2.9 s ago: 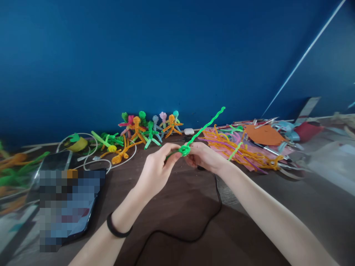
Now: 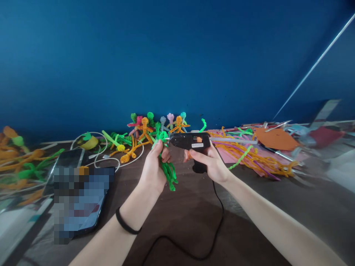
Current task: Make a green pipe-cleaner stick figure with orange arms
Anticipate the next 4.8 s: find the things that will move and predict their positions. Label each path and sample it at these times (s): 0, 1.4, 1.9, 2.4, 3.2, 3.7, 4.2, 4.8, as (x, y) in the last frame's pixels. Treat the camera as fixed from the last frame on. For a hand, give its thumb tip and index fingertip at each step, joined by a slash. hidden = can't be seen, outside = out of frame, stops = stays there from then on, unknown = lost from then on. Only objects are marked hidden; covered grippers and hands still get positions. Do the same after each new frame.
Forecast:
green pipe-cleaner figure: (163, 138) (163, 138) (163, 137) (149, 134) (162, 135) (174, 140) (182, 146) (190, 153)
black hot glue gun: (194, 143) (195, 143) (195, 142) (204, 138) (189, 163) (196, 171) stops
left hand: (162, 140)/(160, 150) (163, 140)/(160, 151) (164, 139)/(161, 150) (147, 136)/(147, 146) (160, 137)/(158, 150) (172, 142)/(170, 155) (179, 148)/(177, 155) (189, 153)/(186, 161)
right hand: (190, 150)/(191, 151) (189, 150)/(196, 147) (189, 149)/(195, 147) (200, 142)/(195, 147) (187, 159)/(198, 168) (187, 155)/(186, 146) (191, 156)/(189, 157) (192, 155)/(193, 157)

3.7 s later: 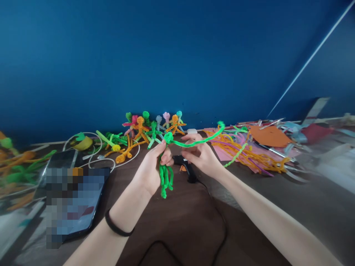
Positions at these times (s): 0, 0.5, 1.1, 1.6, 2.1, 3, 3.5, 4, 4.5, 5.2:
green pipe-cleaner figure: (168, 139) (176, 145) (184, 151) (188, 155) (191, 157) (184, 158) (184, 158) (184, 158) (182, 154) (180, 153)
left hand: (166, 141)/(163, 154) (173, 146)/(171, 154) (183, 151)/(180, 160) (189, 156)/(185, 163) (189, 159)/(187, 165) (182, 154)/(188, 160) (182, 157)/(181, 160) (186, 156)/(179, 159) (185, 160)/(180, 158) (180, 153)/(174, 152)
right hand: (182, 153)/(181, 145) (185, 154)/(183, 156) (186, 154)/(187, 155) (187, 151)/(189, 152) (187, 150)/(189, 150) (186, 156)/(186, 157) (186, 154)/(185, 157) (183, 157)/(185, 157) (183, 155)/(186, 153) (183, 156)/(186, 155)

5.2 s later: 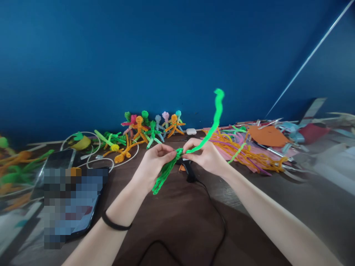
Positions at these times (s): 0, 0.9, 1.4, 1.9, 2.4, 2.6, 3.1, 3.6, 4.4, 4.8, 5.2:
green pipe-cleaner figure: (179, 152) (177, 149) (169, 144) (158, 138) (152, 133) (155, 135) (157, 136) (157, 137) (153, 134) (154, 133) (161, 135)
black hot glue gun: (187, 164) (187, 164) (187, 164) (183, 158) (190, 138) (185, 140) (183, 139) (183, 139) (185, 138) (184, 150) (184, 158)
left hand: (179, 152)/(173, 152) (181, 153)/(175, 150) (170, 148)/(164, 145) (160, 141)/(153, 140) (154, 137)/(146, 136) (158, 139)/(150, 137) (161, 141)/(153, 138) (161, 141)/(153, 139) (157, 138)/(147, 137) (157, 137)/(148, 136) (163, 139)/(154, 138)
right hand: (182, 155)/(185, 155) (184, 156)/(183, 155) (184, 153)/(191, 158) (184, 167)/(190, 170) (193, 157)/(189, 151) (188, 159)/(182, 152) (185, 156)/(184, 156) (183, 157)/(185, 156) (184, 152)/(181, 149) (182, 156)/(183, 161) (184, 159)/(193, 166)

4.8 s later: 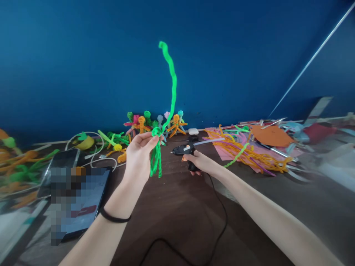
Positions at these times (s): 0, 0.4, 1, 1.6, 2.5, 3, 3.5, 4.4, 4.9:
green pipe-cleaner figure: (157, 132) (164, 135) (180, 149) (182, 160) (186, 165) (187, 164) (186, 163) (192, 161) (187, 152)
black hot glue gun: (186, 150) (186, 158) (194, 171) stops
left hand: (160, 137)/(151, 136) (166, 139)/(158, 138) (182, 153)/(176, 151) (188, 163)/(180, 161) (187, 171)/(184, 169) (189, 169)/(178, 153) (184, 168)/(180, 145) (190, 167)/(188, 154) (189, 157)/(183, 149)
right hand: (185, 156)/(185, 160) (187, 159)/(195, 166) (187, 151)/(186, 152) (185, 160)/(182, 161) (181, 161)/(185, 163) (181, 161)/(184, 160) (182, 161)/(184, 157) (188, 154)/(186, 147) (187, 149)/(188, 150)

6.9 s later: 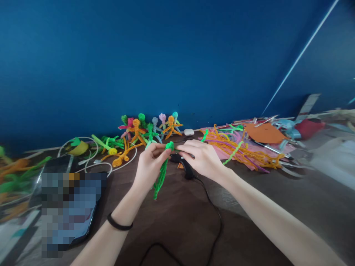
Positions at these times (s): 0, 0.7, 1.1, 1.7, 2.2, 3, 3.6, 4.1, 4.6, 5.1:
green pipe-cleaner figure: (170, 146) (153, 141) (143, 137) (153, 139) (158, 140) (159, 139) (159, 140) (159, 139) (156, 139) (146, 135)
black hot glue gun: (184, 163) (182, 159) (182, 148) (187, 147) (188, 149) (188, 149) (188, 149) (189, 149) (185, 154) (177, 158)
left hand: (172, 150)/(168, 149) (156, 143)/(151, 144) (145, 139)/(140, 140) (156, 142)/(154, 143) (160, 143)/(158, 143) (162, 144)/(159, 142) (162, 144)/(159, 141) (161, 144)/(159, 142) (158, 142)/(155, 141) (147, 137)/(145, 137)
right hand: (181, 153)/(175, 151) (180, 168)/(191, 165) (184, 162)/(181, 157) (179, 165)/(177, 165) (176, 158)/(180, 162) (180, 161)/(182, 164) (181, 161)/(184, 165) (181, 161)/(184, 165) (179, 159)/(184, 163) (181, 163)/(182, 161)

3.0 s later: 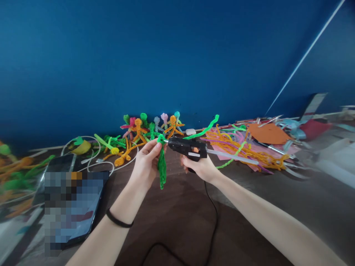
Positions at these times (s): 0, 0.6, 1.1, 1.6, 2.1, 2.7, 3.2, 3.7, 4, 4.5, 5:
green pipe-cleaner figure: (161, 139) (161, 139) (162, 139) (159, 138) (149, 134) (153, 136) (168, 145) (176, 155) (180, 162) (185, 167) (187, 167)
black hot glue gun: (191, 149) (191, 149) (192, 149) (188, 154) (179, 158) (179, 164) stops
left hand: (164, 144)/(162, 142) (164, 144)/(162, 141) (163, 144)/(162, 142) (160, 142)/(158, 141) (149, 136)/(148, 137) (156, 139)/(152, 139) (169, 148)/(166, 148) (178, 157)/(175, 156) (183, 164)/(181, 163) (185, 170)/(186, 168) (187, 171)/(187, 170)
right hand: (182, 161)/(185, 164) (183, 161)/(186, 165) (183, 161)/(187, 165) (181, 159)/(186, 163) (183, 163)/(184, 161) (188, 174)/(183, 163) (182, 154)/(183, 152) (185, 159)/(184, 159) (185, 162)/(184, 164) (184, 161)/(185, 163) (182, 158)/(187, 158)

